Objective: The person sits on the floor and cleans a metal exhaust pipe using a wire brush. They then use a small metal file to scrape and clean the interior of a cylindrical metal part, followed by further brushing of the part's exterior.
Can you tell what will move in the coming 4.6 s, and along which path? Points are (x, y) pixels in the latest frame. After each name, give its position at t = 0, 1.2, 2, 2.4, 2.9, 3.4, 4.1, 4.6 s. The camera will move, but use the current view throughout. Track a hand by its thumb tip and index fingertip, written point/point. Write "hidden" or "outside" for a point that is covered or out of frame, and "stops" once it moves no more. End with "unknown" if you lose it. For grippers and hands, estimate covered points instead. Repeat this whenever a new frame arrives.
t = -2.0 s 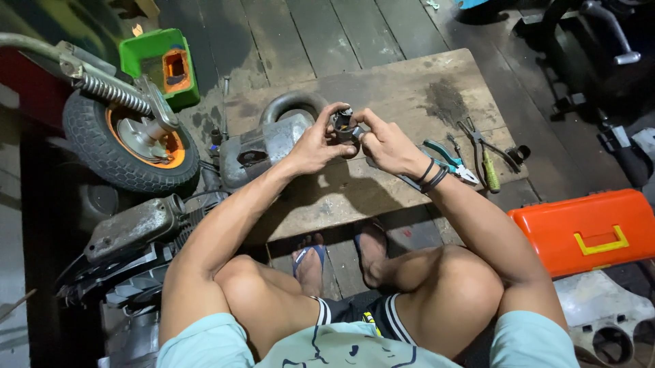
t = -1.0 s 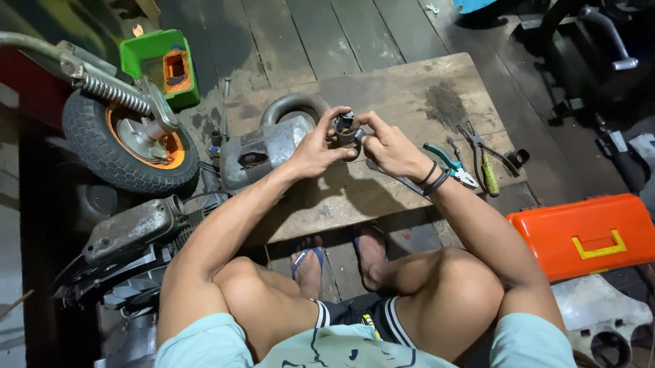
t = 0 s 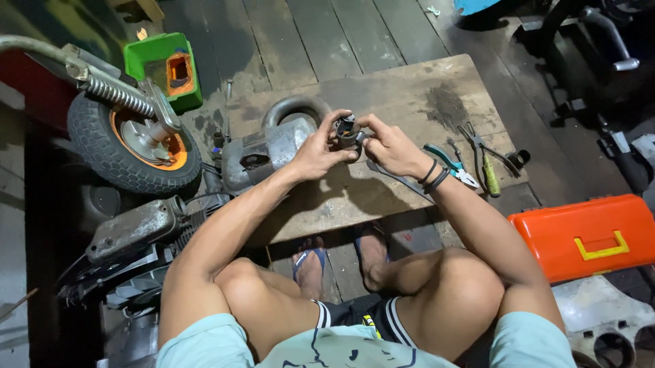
small grey metal file: (361, 139) (366, 144) (379, 143) (377, 144) (379, 144) (379, 148) (376, 152) (372, 157)
left hand: (355, 155)/(349, 111) (359, 164)/(355, 120) (357, 189)/(361, 147) (354, 191)/(360, 152) (354, 192)/(359, 153) (360, 186)/(360, 151) (363, 161)/(366, 140) (364, 157)/(368, 148)
right hand: (369, 143)/(355, 132) (369, 146)/(358, 139) (371, 144)/(379, 136) (371, 148)/(383, 143) (374, 147)/(384, 143) (372, 157)/(376, 141) (375, 156)/(374, 151) (373, 158)/(367, 156)

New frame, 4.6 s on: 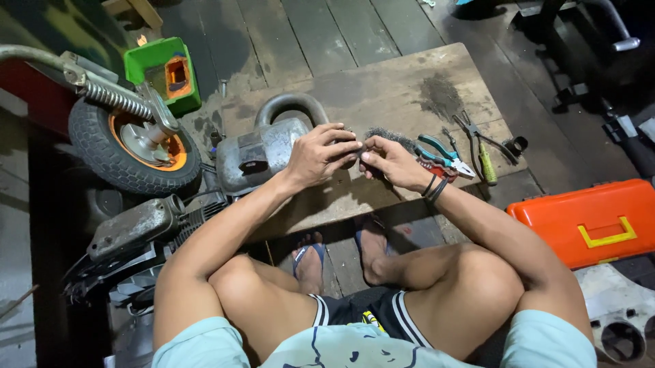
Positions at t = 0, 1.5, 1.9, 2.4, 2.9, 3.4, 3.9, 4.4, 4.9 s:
small grey metal file: (364, 153) (366, 148) (365, 147) (367, 147) (366, 156) (365, 161) (371, 164) stops
right hand: (365, 155)/(360, 153) (363, 152)/(364, 143) (364, 152)/(365, 143) (364, 151)/(365, 142) (364, 152)/(364, 163) (363, 153)/(365, 167) (364, 152)/(365, 165) (364, 149)/(365, 164) (364, 145)/(362, 157)

